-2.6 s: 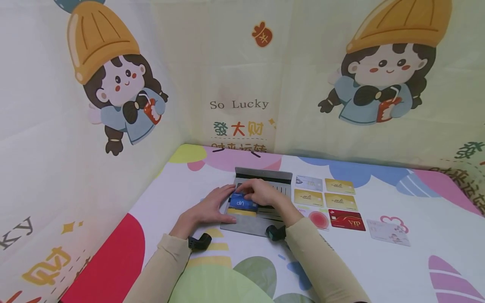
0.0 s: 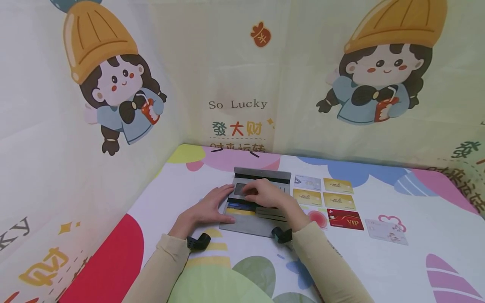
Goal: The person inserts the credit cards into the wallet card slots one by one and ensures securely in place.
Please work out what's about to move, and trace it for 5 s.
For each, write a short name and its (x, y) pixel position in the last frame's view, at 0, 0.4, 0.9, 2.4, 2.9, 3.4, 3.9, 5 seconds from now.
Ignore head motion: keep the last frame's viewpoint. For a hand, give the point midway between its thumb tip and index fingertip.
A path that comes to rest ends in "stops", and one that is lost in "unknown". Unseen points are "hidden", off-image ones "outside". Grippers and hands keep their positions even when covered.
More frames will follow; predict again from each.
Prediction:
white card with red circle: (314, 218) (314, 218) (314, 218) (311, 217) (312, 217) (313, 219) (307, 212) (274, 200)
right hand: (242, 197) (258, 198) (275, 199) (306, 221) (308, 216) (309, 213) (304, 205) (274, 194)

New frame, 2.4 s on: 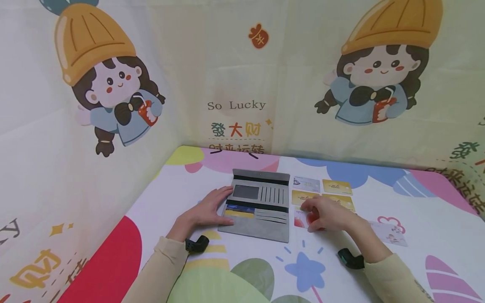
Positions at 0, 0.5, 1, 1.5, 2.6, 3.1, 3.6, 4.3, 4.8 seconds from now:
white card with red circle: (308, 219) (309, 218) (310, 221) (304, 214) (272, 203) (271, 209) (269, 212) stops
right hand: (304, 223) (306, 217) (307, 215) (303, 206) (272, 196) (268, 203) (267, 208) (265, 209) (264, 211)

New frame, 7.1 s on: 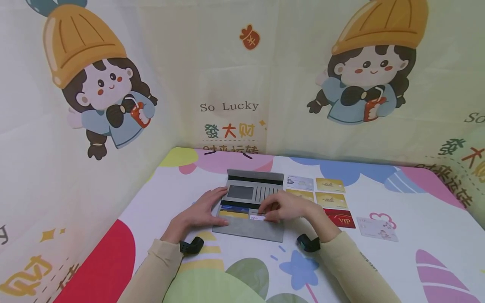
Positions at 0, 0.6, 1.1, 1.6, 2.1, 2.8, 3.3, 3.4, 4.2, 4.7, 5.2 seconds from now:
red VIP card: (339, 218) (339, 218) (339, 218) (339, 218) (339, 218) (340, 218) (339, 219) (339, 219) (335, 221) (328, 219) (316, 214)
right hand: (263, 218) (284, 199) (311, 198) (326, 203) (333, 211) (334, 217) (333, 221) (333, 221) (332, 215) (325, 211) (315, 207)

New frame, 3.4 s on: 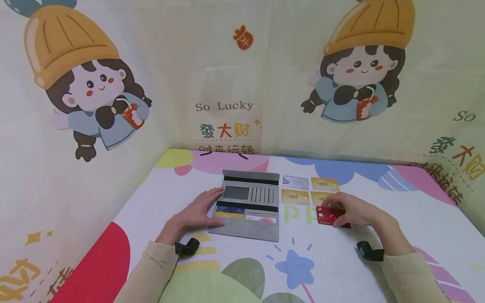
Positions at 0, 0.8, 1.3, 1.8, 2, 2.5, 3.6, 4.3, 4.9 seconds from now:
red VIP card: (333, 217) (328, 219) (321, 217) (309, 213) (303, 210) (287, 206) (262, 206) stops
right hand: (328, 219) (327, 214) (319, 210) (309, 206) (303, 203) (286, 200) (261, 200) (258, 204) (258, 205)

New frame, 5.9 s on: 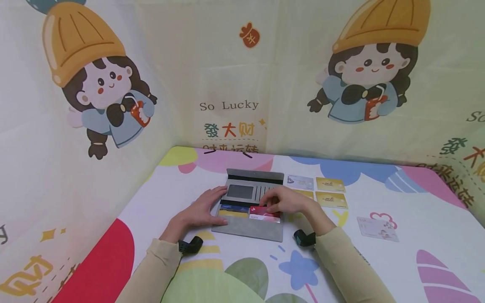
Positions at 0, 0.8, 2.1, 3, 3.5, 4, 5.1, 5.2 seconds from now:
right hand: (262, 211) (263, 213) (262, 214) (261, 216) (261, 216) (261, 215) (273, 201) (276, 199)

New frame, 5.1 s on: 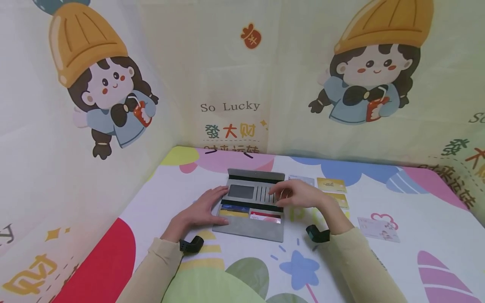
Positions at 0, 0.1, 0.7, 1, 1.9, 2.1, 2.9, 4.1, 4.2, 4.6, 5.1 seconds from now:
pale lilac patterned card: (379, 230) (379, 230) (379, 230) (379, 230) (379, 230) (379, 230) (377, 230) (380, 231) (380, 232) (373, 234) (353, 225)
right hand: (274, 202) (277, 200) (307, 202) (323, 203) (357, 214) (363, 217) (370, 229) (374, 226) (374, 226) (365, 225) (345, 216)

